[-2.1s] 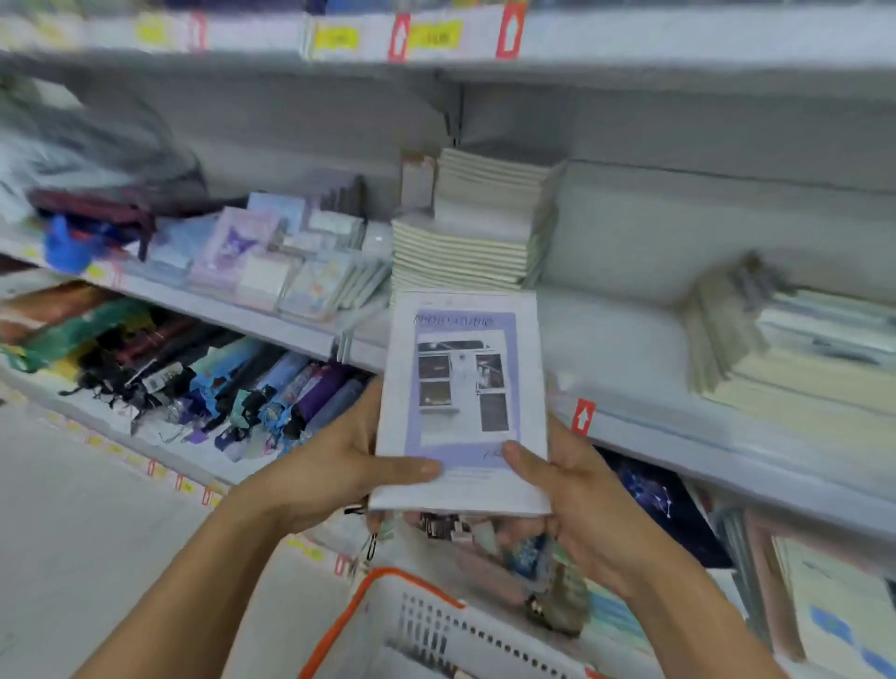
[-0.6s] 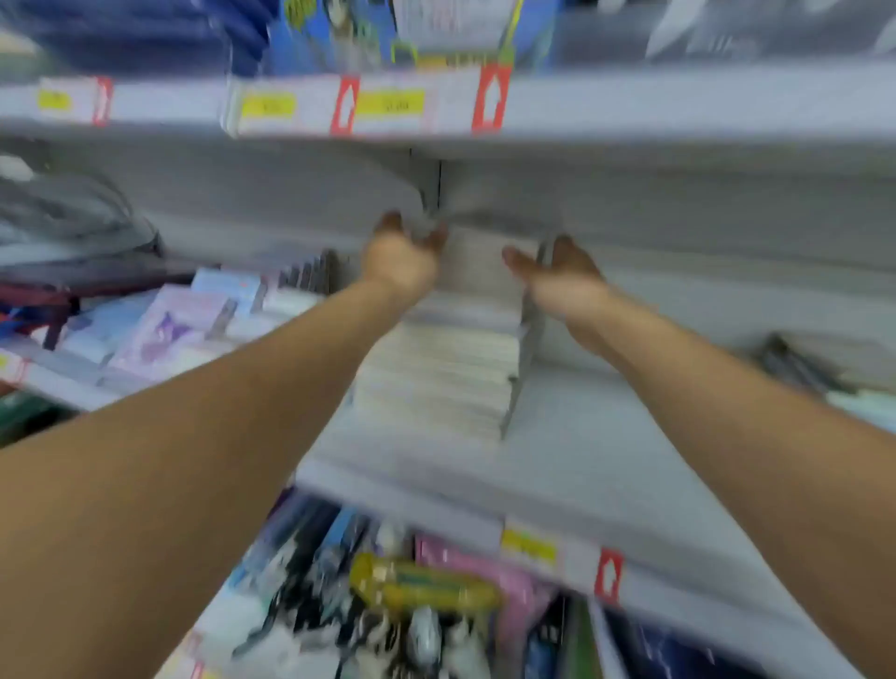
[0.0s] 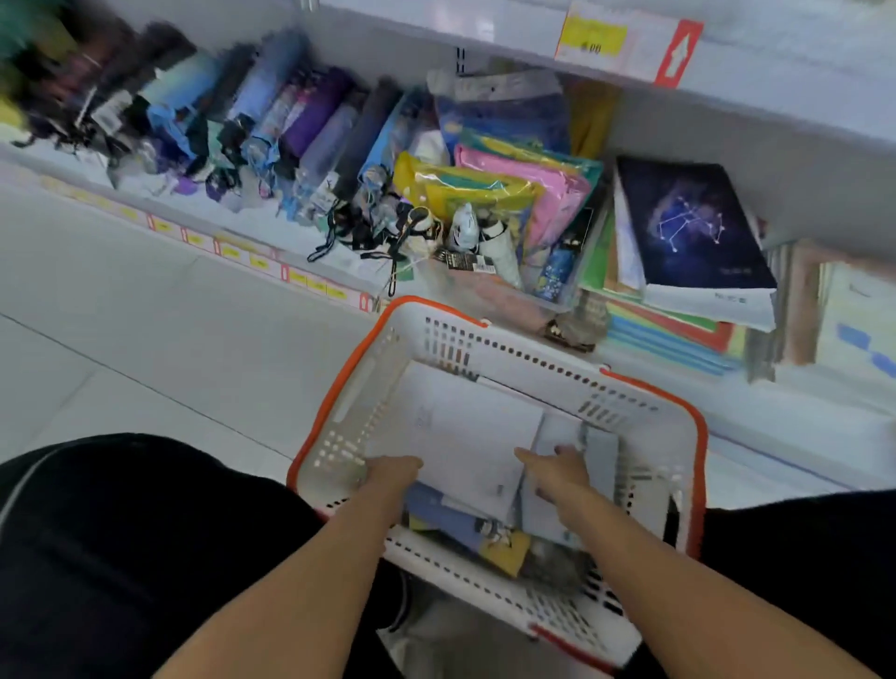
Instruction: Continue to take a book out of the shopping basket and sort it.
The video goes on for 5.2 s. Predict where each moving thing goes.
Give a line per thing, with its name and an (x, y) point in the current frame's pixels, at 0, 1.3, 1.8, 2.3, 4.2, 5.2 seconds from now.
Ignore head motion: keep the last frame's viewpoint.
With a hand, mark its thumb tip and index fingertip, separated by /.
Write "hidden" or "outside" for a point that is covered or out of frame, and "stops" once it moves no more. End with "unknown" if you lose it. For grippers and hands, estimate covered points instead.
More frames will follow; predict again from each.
pale blue landscape notebooks: (469, 438) (534, 472) (498, 456) (500, 458) (602, 445) (492, 478)
lilac and green meadow notebook: hidden hidden hidden (427, 422) (440, 445) hidden
left hand: (419, 461)/(395, 464) (425, 424)/(423, 409) (433, 441)/(428, 419) (460, 462)/(445, 447) (398, 475)/(376, 468) (448, 486)/(464, 468)
right hand: (514, 444)/(556, 450) (560, 473)/(593, 482) (536, 458)/(565, 459) (517, 453)/(522, 457) (673, 438)/(669, 429) (510, 471)/(510, 470)

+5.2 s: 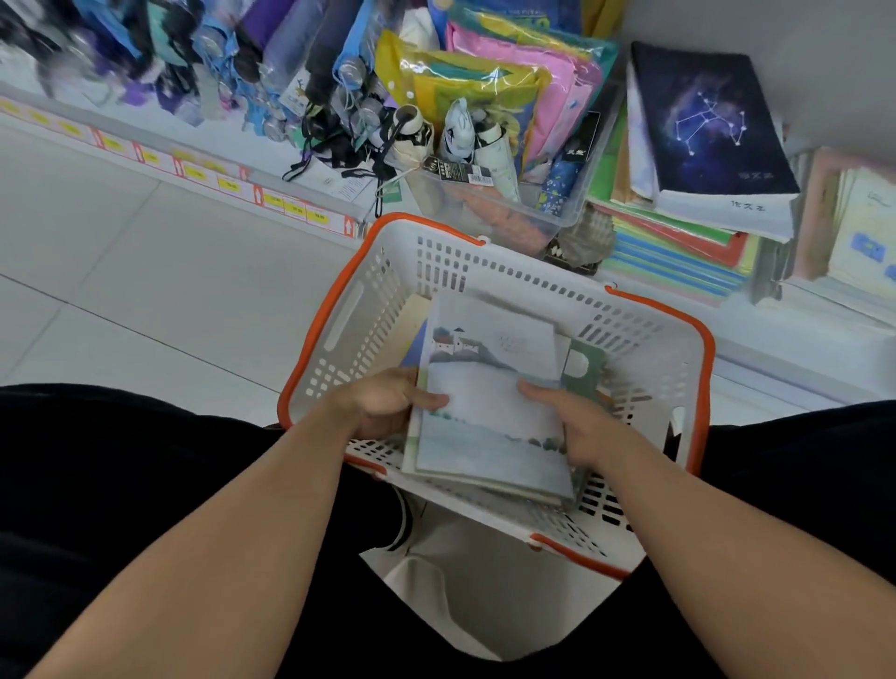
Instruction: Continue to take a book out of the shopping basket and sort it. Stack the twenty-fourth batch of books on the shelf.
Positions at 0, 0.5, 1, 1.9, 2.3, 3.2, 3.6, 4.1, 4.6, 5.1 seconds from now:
pale blue landscape notebooks: (493, 399) (531, 326) (523, 313) hidden hidden outside hidden hidden hidden hidden
blue and yellow astronaut notebook: (528, 470) (528, 470) (528, 470) hidden hidden hidden (482, 396) (465, 396) (441, 378) (444, 382)
white and green DREAM notebook: (581, 371) (581, 371) (581, 371) (581, 371) (581, 371) (581, 371) (581, 371) (581, 371) (534, 366) (580, 320)
left hand: (448, 407)/(463, 390) (459, 352)/(458, 340) (483, 348)/(483, 322) outside outside outside (436, 355)/(431, 355) (436, 396)/(433, 400) (445, 394)/(446, 389) (437, 405)/(441, 410)
right hand: (512, 391)/(510, 392) (541, 363)/(563, 328) (528, 354)/(541, 325) outside outside outside (497, 378)/(522, 353) (525, 387)/(533, 376) (543, 377)/(569, 383) (598, 306)/(592, 300)

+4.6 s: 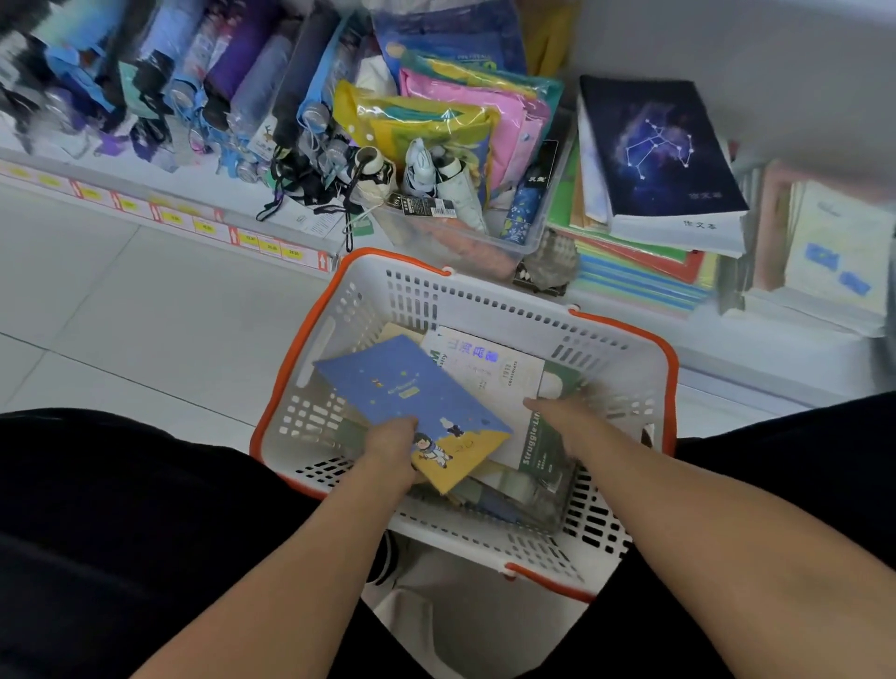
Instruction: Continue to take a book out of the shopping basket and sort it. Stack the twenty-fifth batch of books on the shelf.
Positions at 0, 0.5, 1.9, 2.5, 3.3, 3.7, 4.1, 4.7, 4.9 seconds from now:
blue and yellow astronaut notebook: (413, 409) (416, 412) (558, 297) outside hidden hidden hidden hidden hidden
white and green DREAM notebook: (497, 395) (521, 350) (501, 38) outside outside outside outside stops
yellow-bordered cartoon notebook: hidden (464, 415) (464, 415) (464, 415) (464, 415) (464, 415) (464, 415) (462, 417) (462, 386)
left hand: (418, 424)/(420, 419) (410, 437)/(414, 441) (430, 65)/outside outside outside outside outside (422, 435)/(393, 437) (390, 364)/(395, 378)
right hand: (517, 401)/(545, 403) (556, 333)/(551, 327) (589, 155)/(611, 54) outside outside outside (585, 88)/(587, 118) (505, 421)/(533, 424) (527, 396)/(522, 396)

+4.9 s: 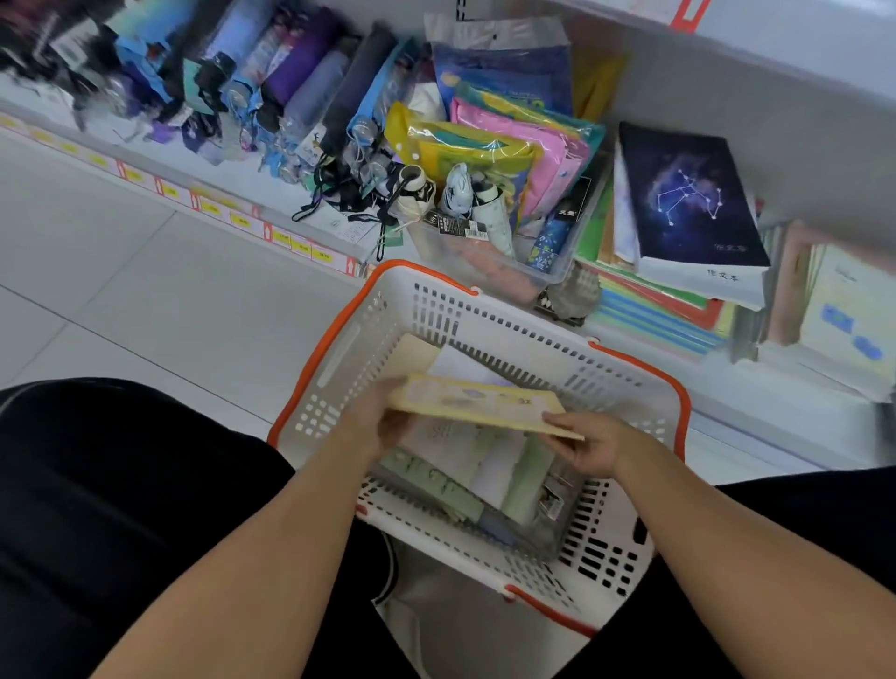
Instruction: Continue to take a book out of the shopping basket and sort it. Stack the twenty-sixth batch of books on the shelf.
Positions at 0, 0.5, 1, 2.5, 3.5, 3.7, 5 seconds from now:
yellow-bordered cartoon notebook: (479, 405) (413, 420) (434, 420) outside hidden hidden hidden
purple mountain and green field notebook: (479, 445) (501, 431) (536, 399) (646, 63) outside outside hidden
beige notebook: (409, 358) (409, 358) (409, 358) (409, 358) hidden hidden (443, 405)
left hand: (411, 375)/(413, 389) (399, 418)/(398, 407) (396, 421)/(389, 420) (527, 11)/(522, 10) outside outside (421, 423)/(427, 424)
right hand: (540, 422)/(534, 421) (510, 453)/(539, 456) (557, 378)/(556, 387) (724, 105)/(752, 38) outside outside (473, 439)/(473, 437)

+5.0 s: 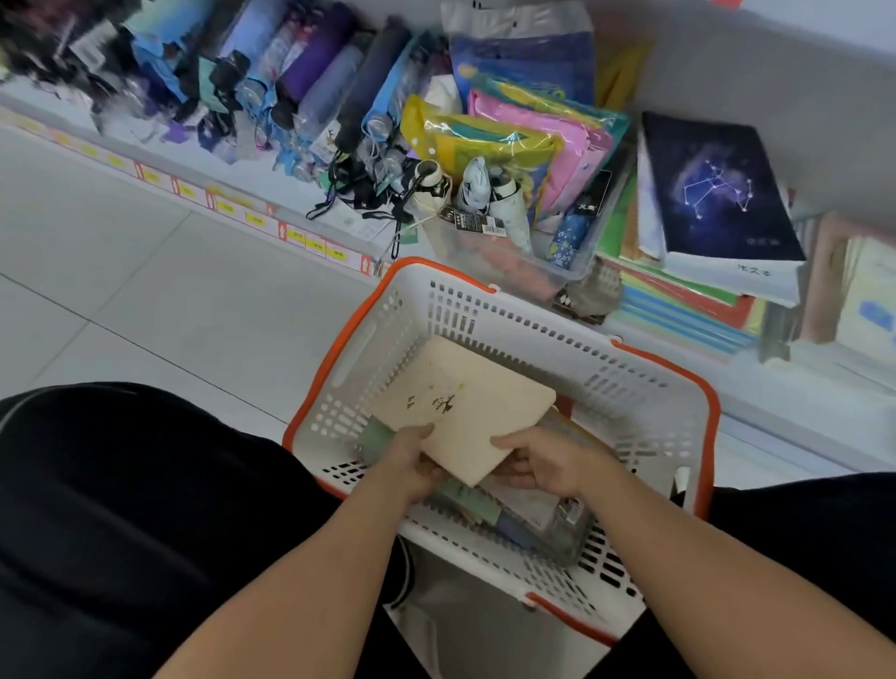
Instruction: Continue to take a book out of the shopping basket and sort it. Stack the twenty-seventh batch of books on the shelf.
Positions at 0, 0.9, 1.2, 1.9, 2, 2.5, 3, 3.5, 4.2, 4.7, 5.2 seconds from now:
beige notebook: (462, 406) (412, 411) (425, 395) (358, 57) outside hidden hidden hidden hidden hidden hidden
Passcare illustrated notebook: (543, 497) (520, 465) (567, 356) (465, 273) (496, 194) outside outside outside stops
light green patterned notebook: (455, 493) (455, 493) (455, 493) (455, 493) (455, 493) (455, 493) (455, 493) (455, 493) (450, 434) (448, 410) (436, 411)
white and red DREAM notebook: hidden (553, 476) (553, 476) (553, 476) (553, 476) (553, 476) (553, 476) (553, 476) (553, 476) (553, 476) (524, 439)
left hand: (439, 424)/(444, 425) (392, 421)/(382, 393) (417, 405)/(413, 375) (396, 254)/(403, 227) (373, 179)/(387, 145) outside outside outside (426, 441)/(423, 449) (445, 420)/(448, 417) (415, 418)/(414, 405)
right hand: (492, 441)/(492, 438) (553, 453)/(566, 445) (603, 358)/(601, 374) (478, 307)/(505, 232) (588, 226)/(638, 172) outside outside outside (495, 445)/(512, 451) (518, 418)/(511, 422) (546, 428)/(544, 430)

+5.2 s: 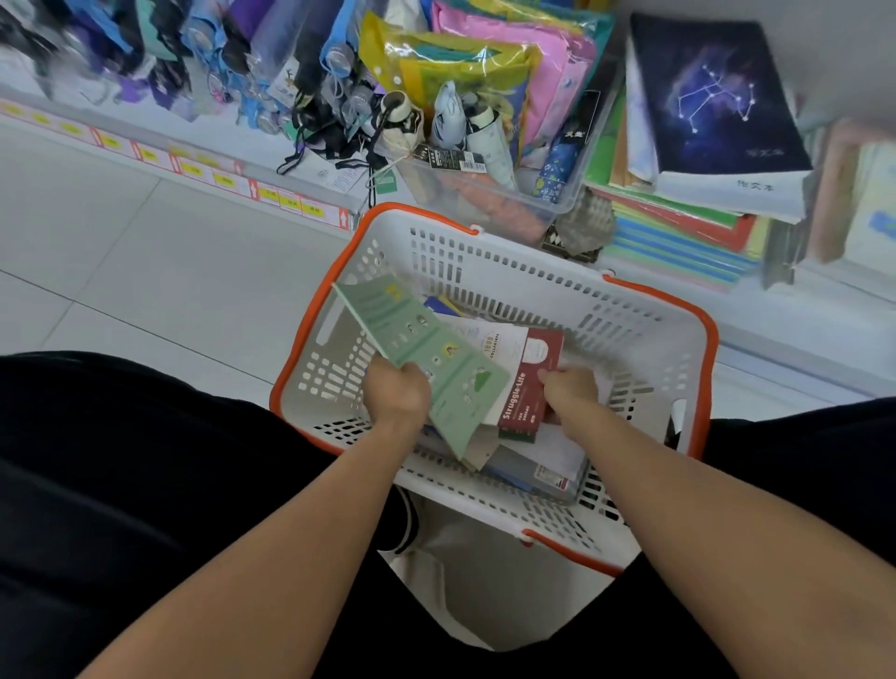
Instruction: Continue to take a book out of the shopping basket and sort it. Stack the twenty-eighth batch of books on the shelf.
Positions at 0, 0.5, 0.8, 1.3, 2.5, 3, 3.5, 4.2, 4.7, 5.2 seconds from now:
light green patterned notebook: (423, 361) (427, 314) (376, 330) (368, 151) hidden hidden hidden hidden hidden hidden
white and green DREAM notebook: hidden (445, 445) (445, 445) (445, 445) hidden hidden hidden (467, 372) (438, 383) (445, 367)
left hand: (401, 368)/(401, 356) (411, 276)/(424, 281) (352, 201)/(416, 261) (296, 109)/(344, 111) outside outside outside (433, 381)/(418, 372) (447, 389)/(426, 419) (443, 381)/(442, 386)
right hand: (539, 371)/(537, 374) (573, 307)/(556, 279) (487, 361)/(436, 353) unknown

